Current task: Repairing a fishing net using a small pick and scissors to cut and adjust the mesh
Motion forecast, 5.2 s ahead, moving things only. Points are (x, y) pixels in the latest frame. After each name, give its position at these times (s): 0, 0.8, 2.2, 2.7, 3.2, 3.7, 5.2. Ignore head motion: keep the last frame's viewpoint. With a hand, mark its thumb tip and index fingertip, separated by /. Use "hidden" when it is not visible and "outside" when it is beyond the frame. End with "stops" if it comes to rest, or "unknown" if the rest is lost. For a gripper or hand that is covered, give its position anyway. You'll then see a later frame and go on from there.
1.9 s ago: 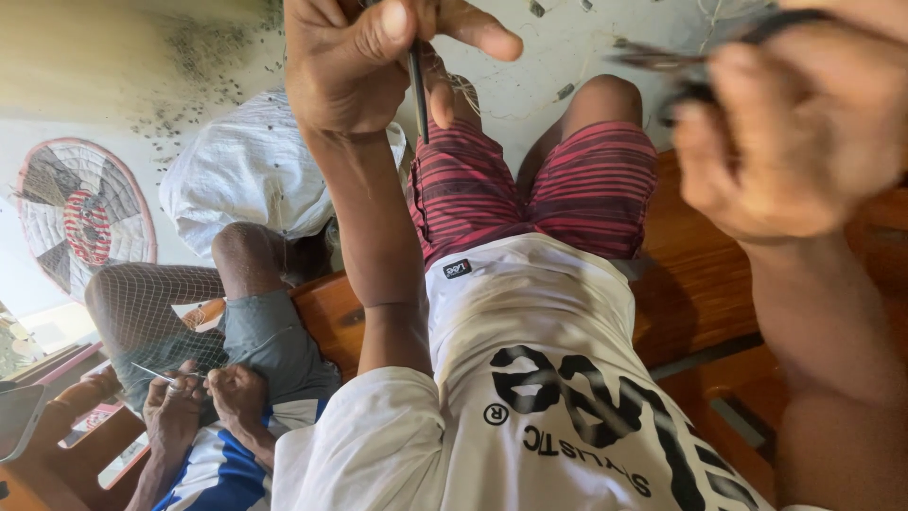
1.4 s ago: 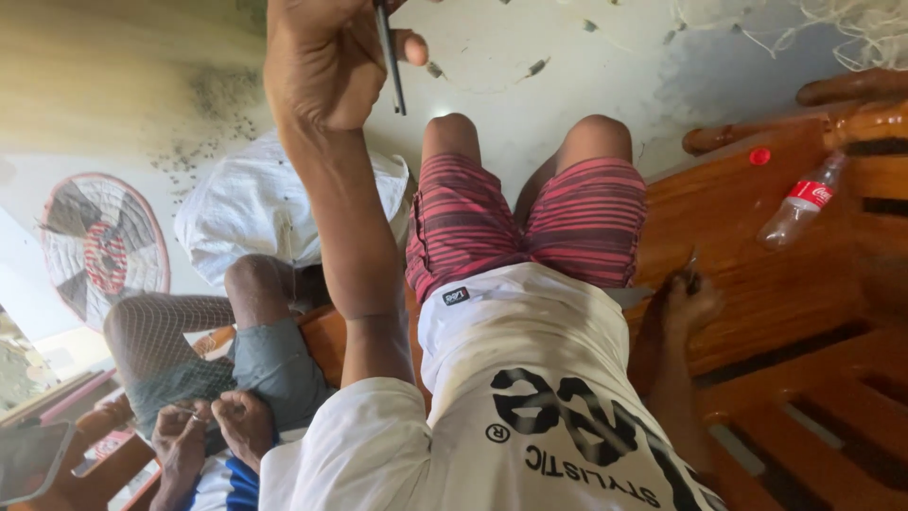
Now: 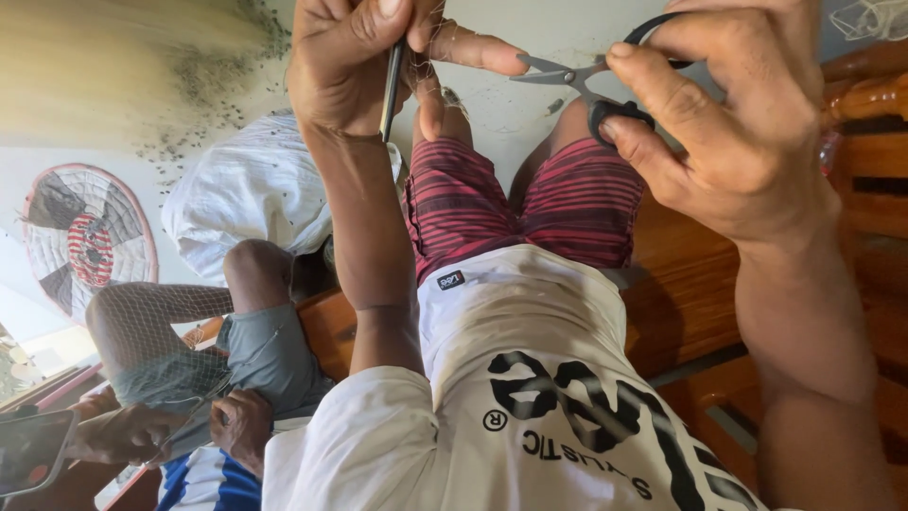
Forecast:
black-handled scissors: (596, 77) (598, 73) (584, 114) (588, 114) (607, 115) (603, 100) (588, 105)
pale nylon fishing net with sinkers: (437, 50) (439, 55) (446, 70) (447, 69) (446, 67) (428, 60) (433, 64)
left hand: outside/(411, 37) outside/(415, 25) (415, 21)/(422, 58) (420, 19)/(429, 37) (412, 16)/(427, 41) (376, 3)/(402, 33) (387, 12)/(410, 39)
right hand: (600, 93)/(622, 45) (634, 72)/(615, 49) (591, 131)/(611, 82) (598, 126)/(619, 80) (615, 136)/(632, 83) (611, 133)/(630, 72) (591, 116)/(608, 77)

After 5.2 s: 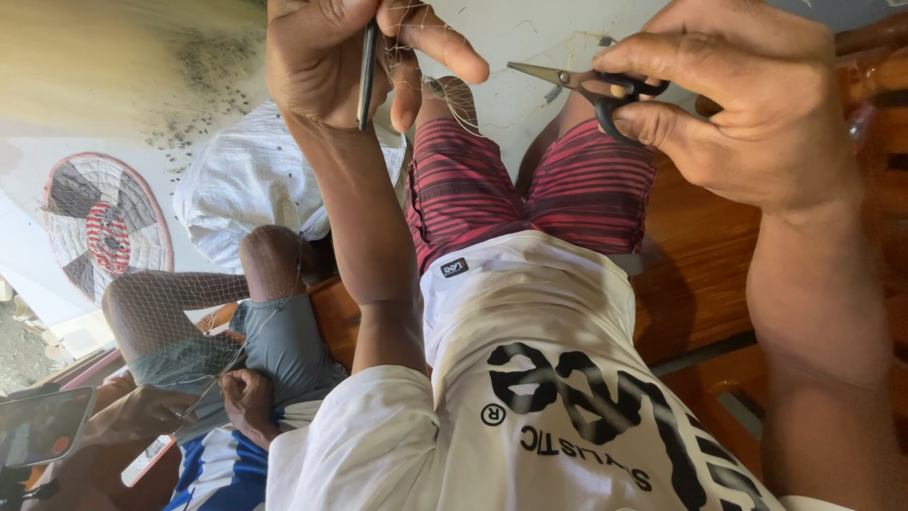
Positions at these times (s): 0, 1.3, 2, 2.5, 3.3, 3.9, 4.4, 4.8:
black-handled scissors: (585, 85) (594, 83) (606, 70) (590, 79) (591, 89) (596, 101) (779, 80) (700, 240)
slim dark metal pick: (366, 71) (363, 78) (373, 65) (371, 66) (376, 75) (379, 75) (351, 20) outside
pale nylon fishing net with sinkers: (418, 45) (413, 50) (432, 46) (432, 45) (436, 49) (438, 46) (413, 11) outside
left hand: outside/(392, 19) outside/(381, 21) outside/(398, 17) outside/(396, 27) (384, 4)/(400, 18) outside/(398, 21) outside outside
right hand: (589, 97)/(606, 54) (603, 118)/(619, 59) (644, 101)/(634, 32) (620, 92)/(623, 43) (606, 110)/(620, 60) (613, 119)/(622, 71) (757, 98)/(796, 56) (702, 240)/(713, 235)

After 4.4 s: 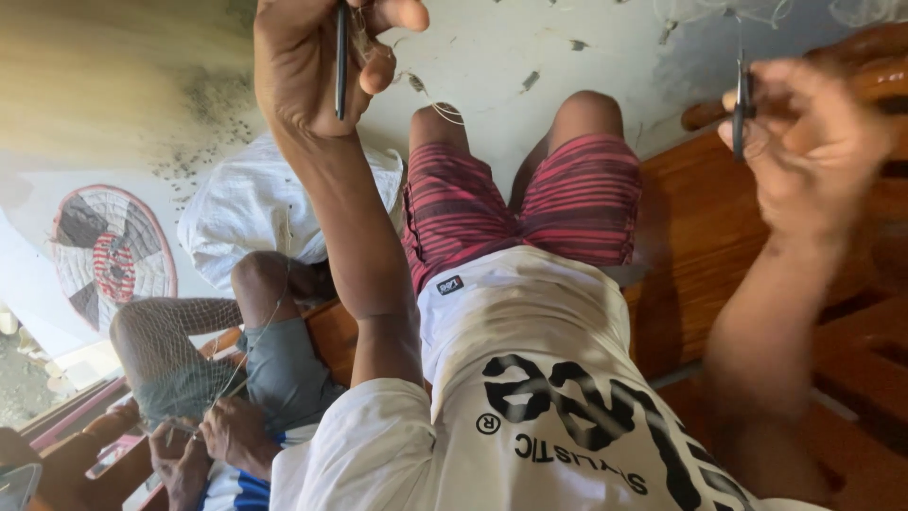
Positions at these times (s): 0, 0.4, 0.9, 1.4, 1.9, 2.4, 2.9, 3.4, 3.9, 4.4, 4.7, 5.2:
black-handled scissors: (741, 99) (692, 252) (707, 116) (659, 16) (661, 9) (664, 7) (667, 12) (667, 19) (669, 37) (666, 45) (685, 93) (637, 86)
slim dark metal pick: (340, 60) (339, 9) (379, 46) (393, 98) (394, 96) (395, 102) (396, 107) (399, 112) (399, 112) (405, 117) (404, 117) (414, 130)
pale nylon fishing net with sinkers: (397, 50) outside outside (456, 38) (460, 40) (459, 46) (462, 50) (464, 56) (465, 57) (477, 64) (474, 71) (489, 87)
left hand: outside outside outside (393, 7)/(410, 47) (392, 4)/(411, 46) (397, 16)/(416, 59) (401, 21)/(412, 60) (409, 25)/(420, 68) (409, 25)/(427, 67) (413, 31)/(428, 72) (406, 29)/(423, 54) (424, 41)/(440, 52)
right hand: (722, 117)/(754, 77) (694, 252)/(705, 247) (727, 146)/(729, 82) (700, 48)/outside (710, 37)/outside (717, 43)/outside (722, 48)/outside (719, 57)/outside (717, 67)/(697, 4) (703, 71)/(689, 27) (702, 130)/(746, 60) (637, 121)/(692, 87)

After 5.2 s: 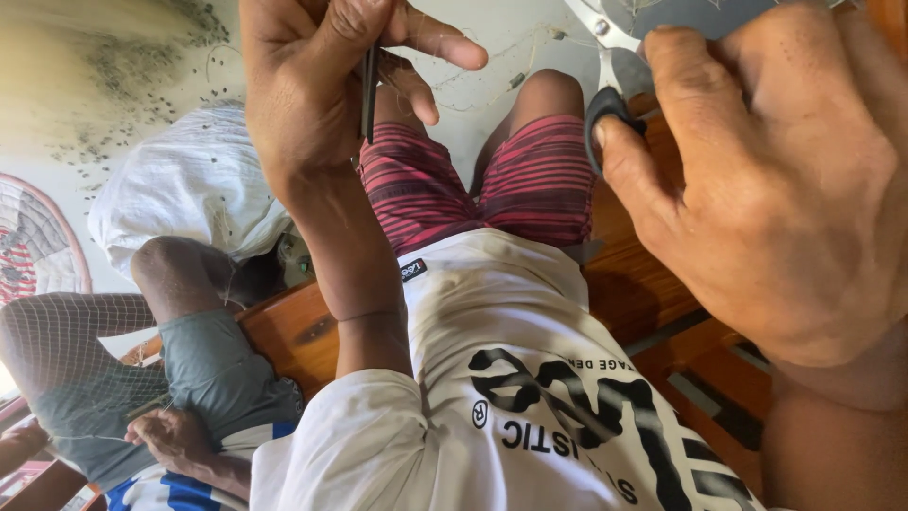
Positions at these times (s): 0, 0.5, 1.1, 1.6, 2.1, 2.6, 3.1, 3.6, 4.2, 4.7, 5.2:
black-handled scissors: (613, 45) (613, 45) (615, 57) (608, 111) (621, 134) (600, 151) (609, 135) (610, 137) (593, 144) (610, 153) (598, 130)
slim dark metal pick: (369, 88) (373, 93) (370, 98) (386, 84) (431, 35) (419, 60) (404, 93) (406, 87) (401, 88) (396, 82) hidden
pale nylon fishing net with sinkers: (454, 40) (456, 46) (452, 54) (430, 63) (489, 50) (481, 88) (491, 109) (493, 102) (486, 100) (480, 91) (473, 76)
left hand: outside outside/(399, 6) outside/(403, 18) outside/(406, 47) (554, 57)/(533, 45) (501, 79)/(492, 74) (494, 139)/(509, 127) (496, 144)/(492, 113) (488, 146)/(486, 113) (478, 120)/(503, 101) (452, 88)/(489, 82)
right hand: (611, 86)/(671, 46) (617, 82)/(668, 45) (631, 99)/(672, 63) (635, 131)/(648, 101) (652, 153)/(667, 127) (617, 174)/(641, 135) (629, 176)/(638, 128) (636, 167)/(638, 122) (626, 152)/(614, 130) (634, 188)/(635, 146) (628, 144)/(621, 136)

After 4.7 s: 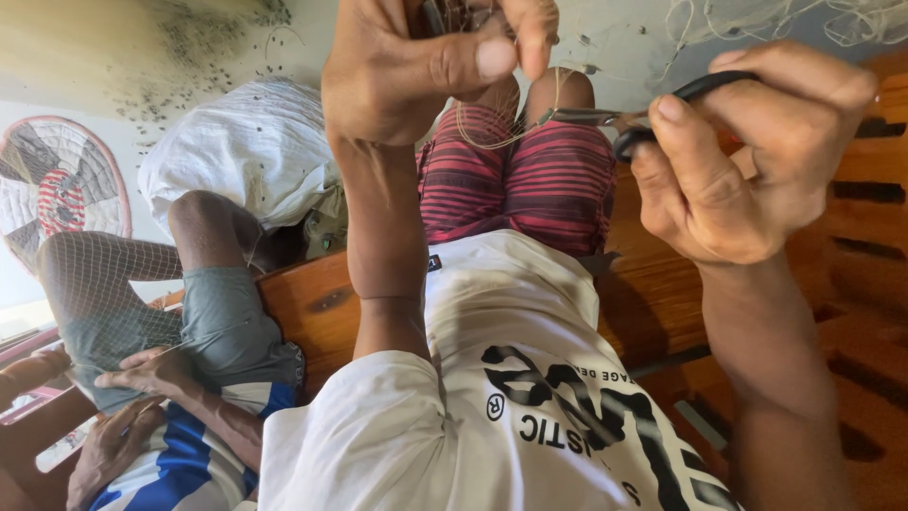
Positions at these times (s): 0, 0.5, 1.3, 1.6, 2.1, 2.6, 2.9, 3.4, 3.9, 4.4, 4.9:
black-handled scissors: (631, 118) (625, 92) (634, 81) (628, 80) (613, 72) (609, 68) (610, 66) (603, 63) (601, 67) (672, 150) hidden
slim dark metal pick: (433, 17) hidden hidden (416, 5) outside outside outside outside outside hidden hidden
pale nylon fishing net with sinkers: (511, 35) (507, 30) (508, 30) (513, 24) (500, 7) outside outside outside outside outside outside
left hand: (504, 55)/(533, 55) (485, 34)/(523, 43) (490, 21)/(520, 33) (489, 31)/(525, 32) (498, 32)/(526, 23) (495, 27)/(523, 21) (496, 27)/(526, 16) (493, 20)/(519, 20) (490, 27)/(519, 21) outside outside
right hand: (653, 159)/(656, 109) (652, 114)/(643, 94) (664, 105)/(661, 91) (665, 118)/(645, 84) (655, 101)/(630, 77) (651, 101)/(619, 71) (655, 105)/(620, 67) (644, 83)/(614, 58) (651, 84)/(611, 61) (679, 162)/(707, 137) (657, 236)/(675, 236)

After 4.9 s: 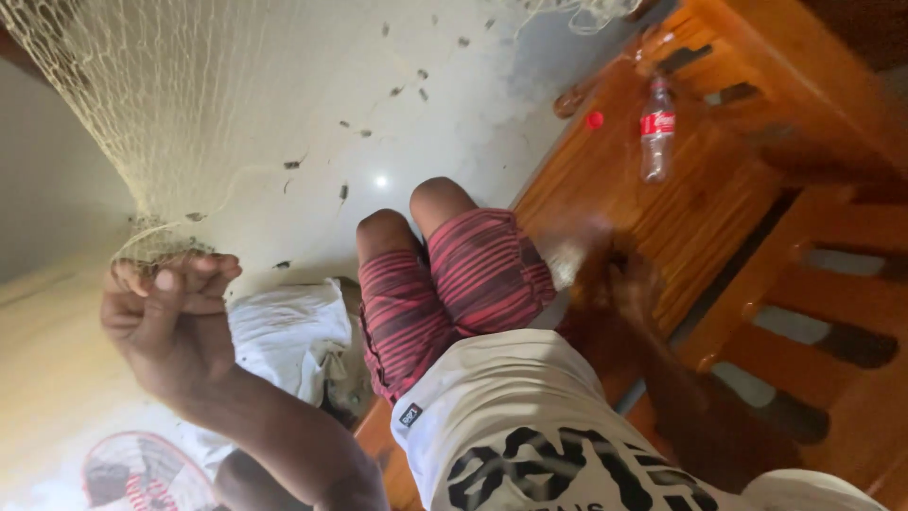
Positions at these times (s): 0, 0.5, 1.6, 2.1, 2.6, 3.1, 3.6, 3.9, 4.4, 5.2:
slim dark metal pick: hidden hidden (468, 295) (492, 270) (498, 271) (499, 273) (503, 279) (506, 277) (511, 274) (507, 267)
pale nylon fishing net with sinkers: (177, 114) (230, 140) (399, 148) (336, 74) (378, 94) (383, 66) (400, 17) (387, 7) (404, 14) (531, 36)
left hand: (176, 278)/(158, 290) (204, 253)/(184, 254) (95, 343)/(109, 343) (107, 326)/(124, 330) (155, 300)/(180, 319) (158, 306)/(182, 324) (161, 287)/(186, 304) (154, 281)/(182, 304) (205, 258)/(230, 277) (392, 203)/(432, 170)
right hand: (611, 266)/(630, 256) (572, 245)/(580, 227) (472, 305)/(474, 291) (488, 291)/(485, 249) (491, 284)/(486, 266) (491, 279)/(483, 272) (494, 285)/(490, 269) (497, 281)/(494, 268) (502, 277)/(501, 266) (498, 267)/(493, 259)

